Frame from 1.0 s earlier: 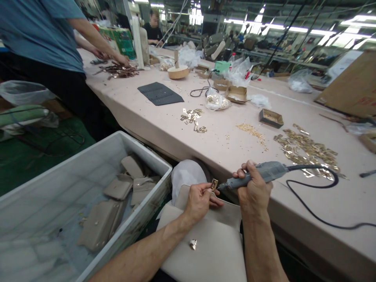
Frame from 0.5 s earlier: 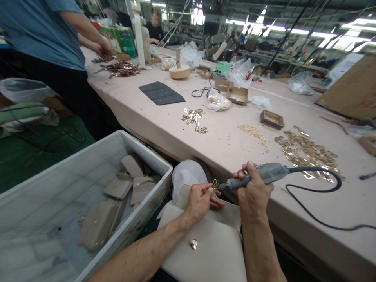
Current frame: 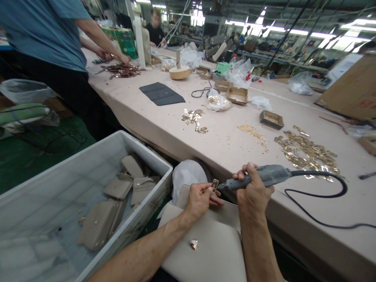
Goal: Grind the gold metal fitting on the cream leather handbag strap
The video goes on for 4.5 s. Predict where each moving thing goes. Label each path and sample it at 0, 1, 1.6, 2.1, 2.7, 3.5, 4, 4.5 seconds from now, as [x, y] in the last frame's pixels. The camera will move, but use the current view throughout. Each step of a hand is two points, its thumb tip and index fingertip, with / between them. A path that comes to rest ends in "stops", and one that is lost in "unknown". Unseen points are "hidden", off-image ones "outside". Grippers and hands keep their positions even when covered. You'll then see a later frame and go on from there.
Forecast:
gray corded rotary tool: [259, 177] [252, 180] [252, 178] [249, 177] [248, 179] [247, 182] [234, 183] [230, 192]
left hand: [217, 185]/[220, 192] [219, 192]/[220, 190] [217, 187]/[221, 194] [217, 190]/[216, 191] [216, 192]/[217, 192] [215, 193]/[214, 189] [216, 196]/[214, 192] [219, 193]/[217, 190]
right hand: [247, 163]/[253, 167] [235, 165]/[238, 167] [234, 164]/[238, 165] [230, 165]/[234, 165] [227, 167]/[231, 167] [224, 172]/[229, 170] [211, 182]/[216, 180] [208, 199]/[211, 196]

